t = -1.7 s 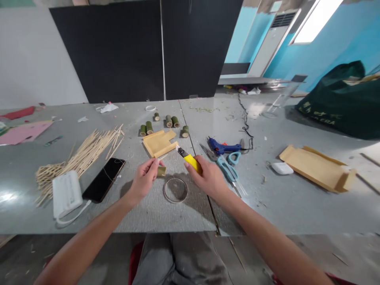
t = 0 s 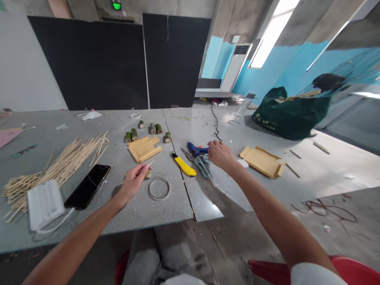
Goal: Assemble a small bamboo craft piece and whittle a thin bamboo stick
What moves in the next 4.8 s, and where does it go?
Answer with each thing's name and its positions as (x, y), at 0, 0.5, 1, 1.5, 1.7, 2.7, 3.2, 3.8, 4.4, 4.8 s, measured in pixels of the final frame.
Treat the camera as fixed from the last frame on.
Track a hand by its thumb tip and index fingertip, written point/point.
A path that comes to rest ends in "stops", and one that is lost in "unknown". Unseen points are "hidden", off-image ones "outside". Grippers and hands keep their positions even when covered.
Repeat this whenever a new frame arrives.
thin bamboo stick: (151, 162) (153, 164) (154, 166) (155, 168) (158, 173) hidden hidden hidden hidden hidden
light blue scissors: (201, 162) (201, 161) (208, 160) (213, 159) (221, 160) (206, 189) (170, 203) (169, 206) (176, 206) (174, 202)
left hand: (149, 165)/(151, 170) (150, 166)/(151, 172) (150, 169)/(152, 174) (151, 171)/(153, 175) (155, 176)/(156, 181) (180, 175)/(178, 176) (175, 199)/(174, 201) (173, 198)/(175, 202) (182, 206)/(171, 207) (175, 199)/(169, 205)
right hand: (209, 151)/(207, 147) (201, 166)/(203, 163) (213, 159)/(215, 161) (212, 162)/(218, 165) (223, 162)/(227, 165) (199, 210)/(201, 211) (197, 182)/(202, 175) (209, 185)/(205, 181) (194, 204)/(189, 205) (193, 204)/(189, 203)

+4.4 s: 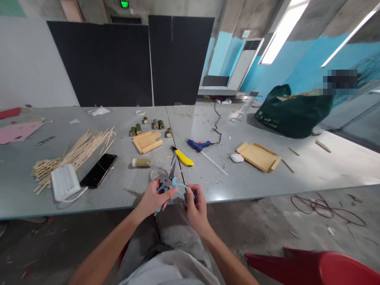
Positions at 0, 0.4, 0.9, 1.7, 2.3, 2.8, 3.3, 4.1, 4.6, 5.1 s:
thin bamboo stick: hidden hidden hidden hidden hidden hidden hidden (177, 147) (168, 157) (167, 161)
light blue scissors: (171, 184) (169, 181) (171, 184) (173, 187) (161, 195) (148, 178) (147, 158) (159, 167) (164, 170) (163, 173)
left hand: (177, 187)/(169, 189) (172, 182)/(167, 188) (174, 186)/(169, 193) (173, 187)/(171, 198) (176, 198)/(174, 191) (154, 181)/(154, 182) (149, 156)/(151, 165) (162, 183)/(162, 156) (168, 185)/(159, 153) (167, 185)/(156, 155)
right hand: (187, 187)/(185, 189) (187, 187)/(184, 187) (187, 189)/(186, 191) (189, 186)/(190, 188) (179, 202)/(173, 201) (178, 158)/(177, 158) (174, 152)/(173, 153) (184, 144)/(182, 147) (174, 158)/(173, 161) (174, 163)/(172, 162)

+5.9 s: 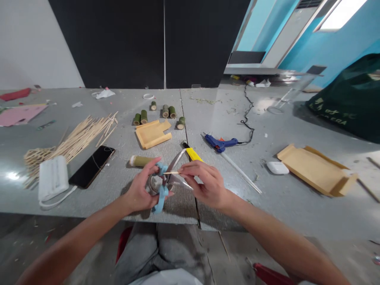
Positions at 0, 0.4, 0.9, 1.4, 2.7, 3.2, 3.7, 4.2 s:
thin bamboo stick: (172, 173) (172, 173) (172, 175) (172, 177) (170, 184) (179, 172) (188, 160) (196, 149)
light blue scissors: (164, 182) (164, 184) (165, 184) (163, 185) (162, 187) (177, 146) (174, 150) (185, 161)
left hand: (169, 192)/(160, 157) (167, 192)/(164, 162) (168, 190)/(166, 164) (165, 188)/(167, 167) (165, 193)/(167, 174) (193, 150)/(181, 142) (188, 150)/(181, 144) (191, 168)/(188, 148)
right hand: (183, 174)/(180, 175) (184, 174)/(181, 175) (187, 176)/(180, 176) (184, 178)/(179, 174) (176, 187)/(170, 187) (169, 173)/(171, 146) (175, 161)/(173, 148) (201, 150)/(192, 160)

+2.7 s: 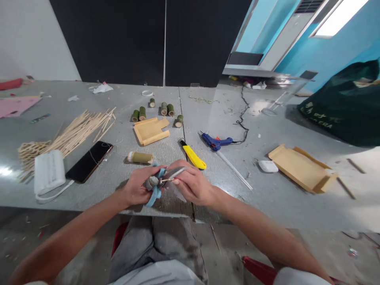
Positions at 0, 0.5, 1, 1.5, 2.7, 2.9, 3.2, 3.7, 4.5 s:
thin bamboo stick: (167, 180) (176, 168) (185, 157) (193, 147) (195, 156) (194, 156) (195, 153) (196, 157) (194, 158)
light blue scissors: (160, 183) (175, 144) (172, 147) (182, 158) (185, 163) (184, 163) (185, 165) (186, 166) (187, 168)
left hand: (162, 188)/(165, 170) (190, 148)/(178, 140) (185, 147)/(179, 142) (188, 165)/(185, 145) (188, 170)/(188, 148) (188, 171)/(188, 151) (193, 175)/(192, 155) (193, 176)/(192, 150) (195, 178)/(194, 155)
right hand: (174, 182)/(168, 182) (167, 169)/(169, 143) (173, 158)/(170, 145) (198, 147)/(189, 157) (199, 147)/(195, 161) (198, 149)/(197, 163) (201, 153)/(193, 161) (203, 158)/(193, 160) (199, 158)/(193, 159)

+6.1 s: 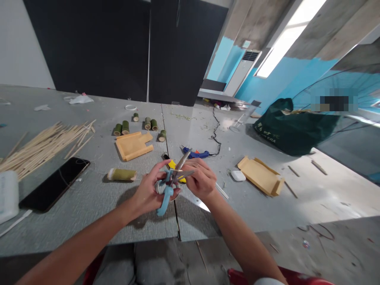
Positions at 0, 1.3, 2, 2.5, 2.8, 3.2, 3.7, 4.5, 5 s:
thin bamboo stick: (178, 171) (193, 147) (184, 150) (161, 167) (157, 172) (155, 173) (148, 163) (154, 183) (152, 183)
light blue scissors: (170, 181) (164, 142) (136, 142) (132, 144) stops
left hand: (176, 190)/(172, 161) (161, 147)/(160, 141) (132, 146)/(135, 138) (156, 169)/(159, 159) (153, 177)/(159, 173) (152, 176)/(155, 177) (149, 162)/(152, 163) (154, 184)/(151, 186) (152, 185)/(147, 187)
right hand: (183, 172)/(177, 172) (200, 150)/(192, 158) (189, 152)/(185, 160) (167, 168)/(165, 169) (161, 174)/(158, 175) (159, 174)/(158, 176) (165, 161)/(161, 166) (222, 186)/(217, 181) (176, 201)/(174, 191)

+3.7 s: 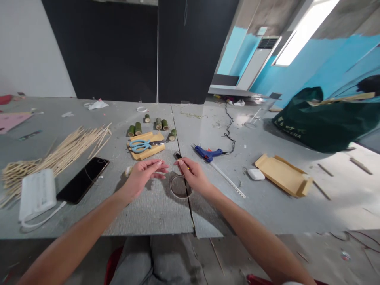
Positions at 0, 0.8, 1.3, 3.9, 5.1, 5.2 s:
thin bamboo stick: (161, 162) (168, 182) (165, 182) hidden (174, 219) (171, 215)
light blue scissors: (144, 146) (144, 146) (144, 146) (137, 145) (231, 186) (231, 186)
coil of metal wire: (181, 187) (181, 187) (179, 188) (192, 186) stops
left hand: (163, 161)/(165, 162) (168, 183)/(165, 184) (166, 183)/(161, 186) (165, 180)/(165, 179) (172, 223)/(171, 227) (168, 220)/(168, 226)
right hand: (178, 160)/(173, 165) (238, 185)/(232, 180) (189, 199)/(187, 190) (137, 147)/(136, 140) (236, 183)/(225, 184) (234, 183)/(223, 182)

